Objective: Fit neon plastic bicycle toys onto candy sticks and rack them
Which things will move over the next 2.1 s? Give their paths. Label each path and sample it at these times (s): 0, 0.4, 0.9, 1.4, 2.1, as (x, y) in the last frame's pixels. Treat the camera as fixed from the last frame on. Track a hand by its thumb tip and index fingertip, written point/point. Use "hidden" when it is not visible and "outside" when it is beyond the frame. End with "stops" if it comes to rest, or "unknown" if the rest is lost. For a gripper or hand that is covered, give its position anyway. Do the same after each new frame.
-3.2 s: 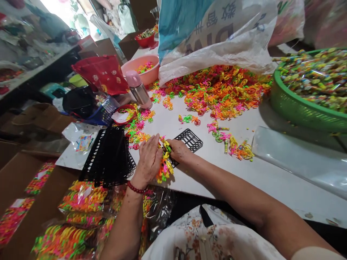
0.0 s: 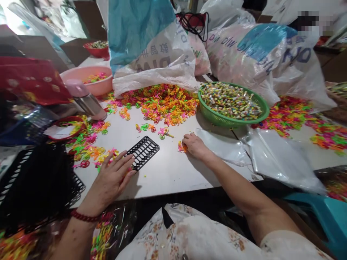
orange bicycle toy on a candy stick: (182, 147) (160, 145) (139, 148) (128, 155) hidden
left hand: (132, 172)/(137, 161) (128, 171)/(134, 160) (116, 163)/(118, 147) (122, 162)/(122, 144) (125, 164)/(130, 150)
right hand: (186, 144)/(185, 146) (162, 149)/(160, 148) (136, 152)/(136, 155) (126, 156)/(124, 158) (171, 135)/(170, 137)

